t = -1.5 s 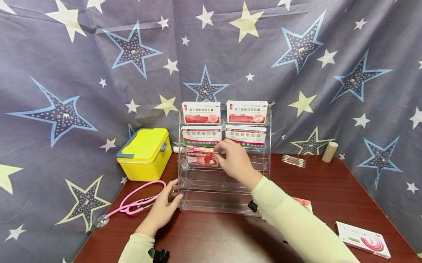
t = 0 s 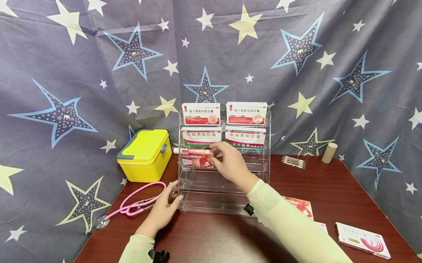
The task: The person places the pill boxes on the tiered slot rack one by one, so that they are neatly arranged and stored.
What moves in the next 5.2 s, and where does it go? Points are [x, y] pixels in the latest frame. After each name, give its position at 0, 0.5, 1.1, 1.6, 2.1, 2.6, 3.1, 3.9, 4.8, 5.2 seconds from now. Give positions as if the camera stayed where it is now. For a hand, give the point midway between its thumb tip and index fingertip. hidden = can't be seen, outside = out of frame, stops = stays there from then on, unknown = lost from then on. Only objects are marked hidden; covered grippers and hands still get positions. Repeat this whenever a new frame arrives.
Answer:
small red pill box: [300, 207] [300, 207] [300, 207] [300, 207] [299, 208] [298, 208] [297, 208] [298, 205] [308, 183] [297, 144]
right hand: [206, 154] [242, 158] [298, 182] [300, 194] [300, 202] [300, 205] [300, 204] [302, 199] [317, 181] [311, 148]

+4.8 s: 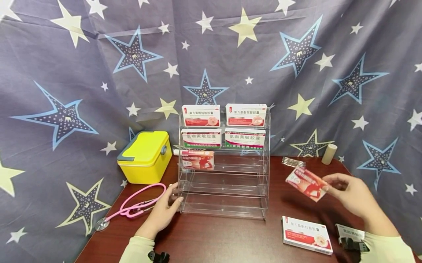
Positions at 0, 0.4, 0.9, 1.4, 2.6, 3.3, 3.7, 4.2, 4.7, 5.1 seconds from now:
small red pill box: [307, 183] [296, 145] [251, 145] [243, 156] [244, 160] stops
right hand: [316, 182] [311, 149] [263, 144] [252, 153] [253, 155] [317, 180] [348, 209] [355, 226] stops

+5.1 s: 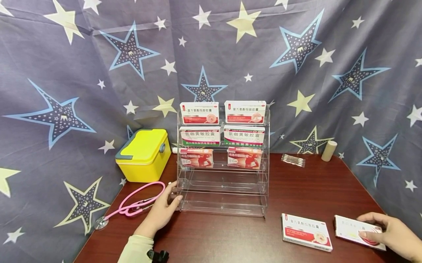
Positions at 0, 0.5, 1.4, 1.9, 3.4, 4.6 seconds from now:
white pill box with pink arcs: [360, 233] [357, 229] [350, 217] [345, 198] [200, 179] [198, 182]
right hand: [354, 226] [352, 225] [353, 216] [350, 202] [206, 175] [207, 177]

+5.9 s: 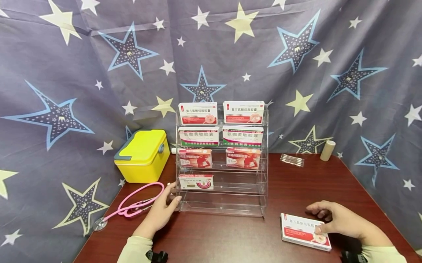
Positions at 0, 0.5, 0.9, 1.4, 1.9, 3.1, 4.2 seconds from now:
white and red pill box: [305, 232] [305, 231] [306, 232] [303, 224] [303, 219] [250, 162] [244, 177]
right hand: [307, 217] [307, 225] [309, 226] [307, 218] [307, 213] [264, 164] [252, 174]

